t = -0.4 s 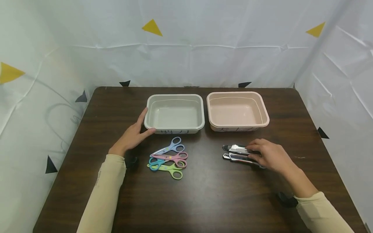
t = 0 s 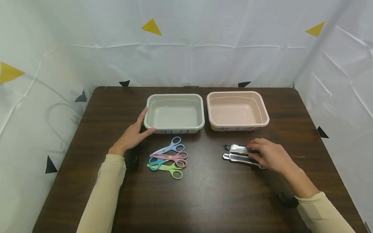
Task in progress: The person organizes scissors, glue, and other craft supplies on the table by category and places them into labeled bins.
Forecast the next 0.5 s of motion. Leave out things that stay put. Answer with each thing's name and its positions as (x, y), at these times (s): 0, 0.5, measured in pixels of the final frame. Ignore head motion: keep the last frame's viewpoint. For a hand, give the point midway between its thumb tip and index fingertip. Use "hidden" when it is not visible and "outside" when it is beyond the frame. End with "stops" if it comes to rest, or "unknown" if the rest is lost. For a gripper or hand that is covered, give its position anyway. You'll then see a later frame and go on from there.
slim silver utility knife: (245, 151) (245, 139)
right hand: (246, 151) (244, 139)

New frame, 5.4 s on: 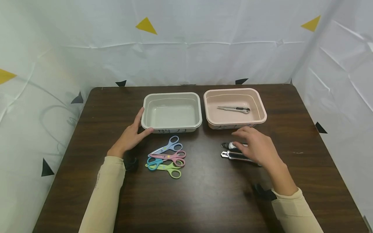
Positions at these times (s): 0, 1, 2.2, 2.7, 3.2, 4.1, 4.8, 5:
large silver and black utility knife: (243, 158) (243, 156) (242, 157) (242, 158) (241, 160) (247, 134) (244, 110) (240, 108)
right hand: (232, 138) (244, 157) (243, 158) (243, 159) (243, 160) (247, 134) (246, 111) (243, 110)

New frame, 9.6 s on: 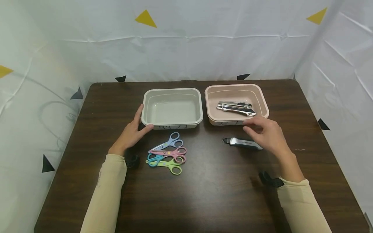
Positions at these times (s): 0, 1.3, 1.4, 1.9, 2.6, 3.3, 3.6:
white and black utility knife: (244, 143) (244, 142) (244, 143) (243, 146) (243, 144) (249, 119) (247, 112)
right hand: (243, 126) (241, 143) (241, 143) (240, 146) (241, 144) (247, 120) (247, 114)

